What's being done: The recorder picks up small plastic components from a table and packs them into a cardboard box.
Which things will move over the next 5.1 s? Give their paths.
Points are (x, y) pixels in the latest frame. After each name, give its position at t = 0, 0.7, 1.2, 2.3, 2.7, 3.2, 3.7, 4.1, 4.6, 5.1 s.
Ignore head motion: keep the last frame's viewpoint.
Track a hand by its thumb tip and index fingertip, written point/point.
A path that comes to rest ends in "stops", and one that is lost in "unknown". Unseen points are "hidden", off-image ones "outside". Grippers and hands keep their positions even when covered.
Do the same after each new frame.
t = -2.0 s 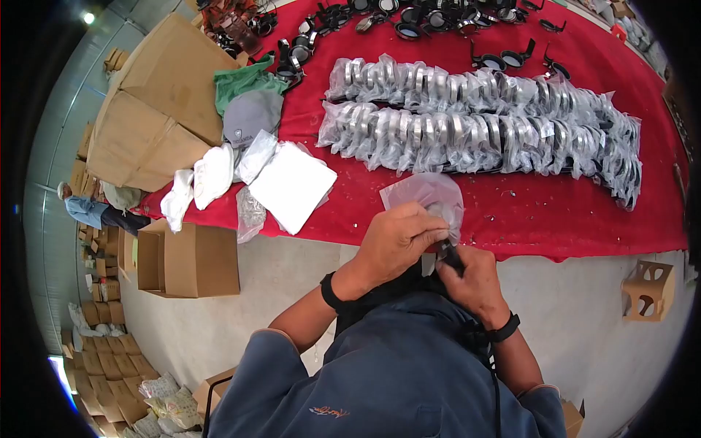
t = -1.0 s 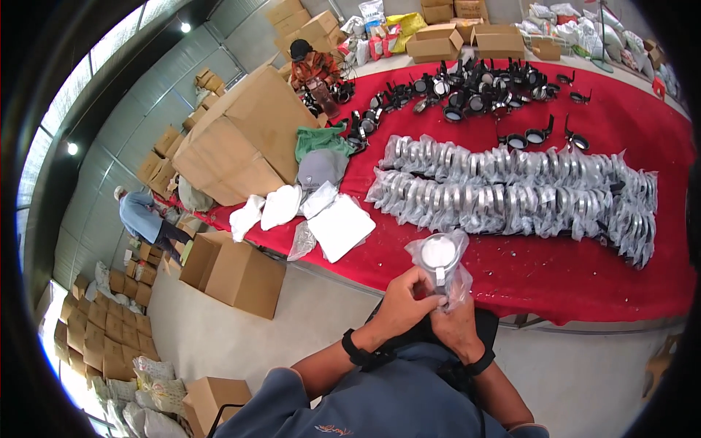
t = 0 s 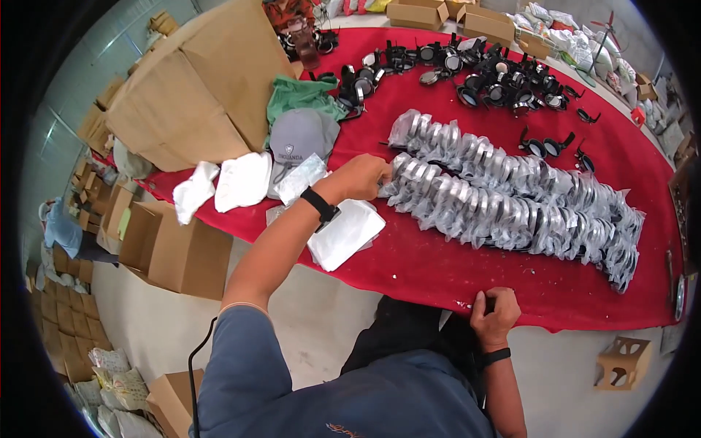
round component in a clear plastic bag: (391, 181) (378, 169) (357, 182) (391, 182) (391, 182) (391, 182) (391, 182) hidden hidden hidden
left hand: (372, 185)/(382, 180) (374, 184)/(369, 171) (353, 196)/(355, 182) (380, 194)/(407, 167) (371, 182)/(398, 166) (374, 193)/(402, 171) (378, 193)/(405, 171) (383, 189)/(408, 167) (386, 206)/(409, 171) (374, 196)/(393, 166)
right hand: (481, 293)/(488, 295) (470, 295)/(479, 299) (460, 300)/(467, 303) (460, 354)/(457, 355) (425, 384)/(420, 381) (398, 394)/(396, 394) (392, 396)/(396, 397) (389, 404)/(388, 408) (429, 413)/(425, 416) (441, 410)/(434, 414)

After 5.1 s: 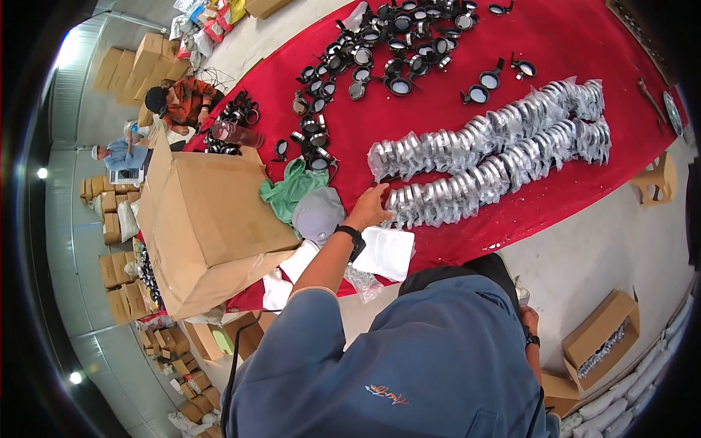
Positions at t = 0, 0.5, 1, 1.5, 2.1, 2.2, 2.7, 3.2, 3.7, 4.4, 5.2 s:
bunch of bagged round components: (418, 205) (418, 205) (418, 205) (418, 205) (418, 205) (418, 205) (417, 211) (424, 215) (430, 216) (428, 220) (422, 227)
left hand: (393, 217)/(387, 184) (416, 210)/(413, 185) (437, 205)/(432, 177) (455, 203)/(447, 175) (467, 197)/(462, 170) (465, 197)/(461, 173) (457, 204)/(454, 180) (401, 229)/(405, 191) (419, 224)/(420, 193) (418, 226)/(420, 199) (421, 232)/(434, 198)
right hand: (519, 304)/(517, 307) (519, 302)/(516, 306) (518, 306)/(515, 306) (518, 306)/(515, 307) (519, 306)/(516, 308) (520, 306)/(516, 308) (471, 203)/(464, 183) (459, 218)/(441, 187) (451, 221)/(433, 188) (442, 222)/(430, 194) (447, 231)/(442, 196)

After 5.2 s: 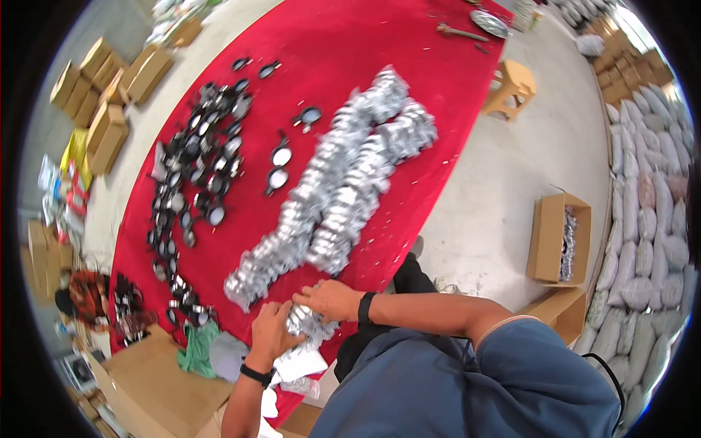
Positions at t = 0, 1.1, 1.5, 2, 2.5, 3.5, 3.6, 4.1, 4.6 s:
bunch of bagged round components: (307, 323) (517, 167) (546, 160) (582, 187) (597, 201) (611, 208) (612, 209) stops
left hand: (301, 336)/(291, 304) (520, 162)/(533, 150) (548, 154)/(559, 150) (585, 180)/(591, 180) (601, 196)/(606, 197) (613, 203)/(616, 204) (613, 205)/(617, 205) stops
right hand: (324, 317)/(297, 296) (523, 180)/(533, 156) (553, 174)/(561, 157) (585, 198)/(592, 185) (601, 211)/(606, 202) (612, 219)/(618, 210) stops

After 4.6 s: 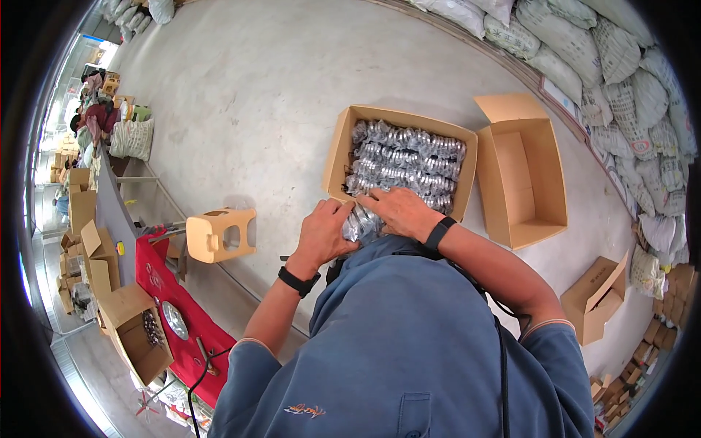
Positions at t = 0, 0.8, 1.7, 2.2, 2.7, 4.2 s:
bunch of bagged round components: (363, 224) (357, 221) (353, 220) (354, 219) (355, 215) (410, 206)
right hand: (384, 224)/(364, 198) (381, 224)/(356, 195) (377, 224)/(353, 193) (377, 225)/(353, 192) (378, 224)/(352, 191) (425, 218)/(417, 188)

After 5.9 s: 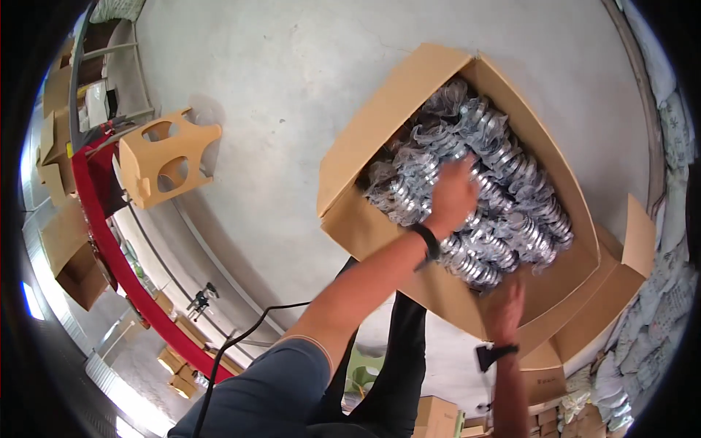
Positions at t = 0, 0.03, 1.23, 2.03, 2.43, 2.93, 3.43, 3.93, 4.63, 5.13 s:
left hand: (483, 189)/(483, 167) (477, 168)/(471, 146) (454, 110)/(453, 95) (424, 172)/(423, 155) (417, 256)/(416, 230) (448, 98)/(420, 81) (453, 102)/(436, 83) (446, 112)/(442, 90) (468, 112)/(464, 92) (487, 116)/(484, 89)
right hand: (505, 291)/(517, 271) (492, 306)/(506, 288) (412, 367)/(418, 357) (419, 365)/(423, 356) (413, 367)/(422, 356) (391, 369)/(410, 357) (379, 368)/(397, 356) (383, 366)/(400, 354) (386, 367)/(403, 355) (388, 372)/(405, 361)

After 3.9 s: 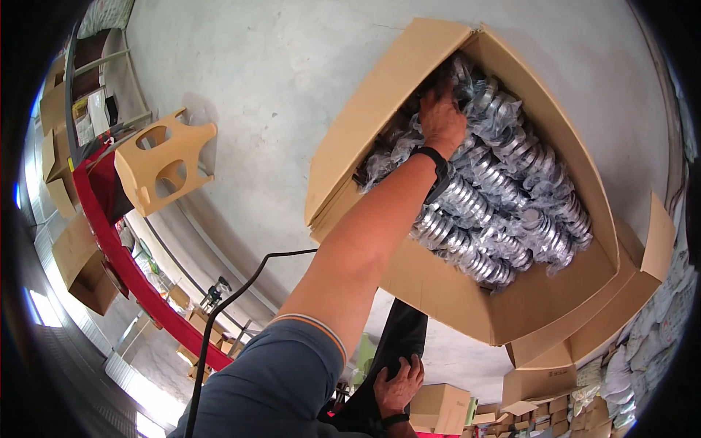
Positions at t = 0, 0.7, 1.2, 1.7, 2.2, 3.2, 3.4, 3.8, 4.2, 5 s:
left hand: (454, 105)/(449, 80) (479, 106)/(474, 83) (500, 110)/(496, 79) (488, 108)/(496, 82) (480, 141)/(511, 117) (471, 133)/(502, 114) (474, 130)/(502, 107) (471, 140)/(500, 109) (445, 251)/(451, 226) (568, 261)/(580, 226)

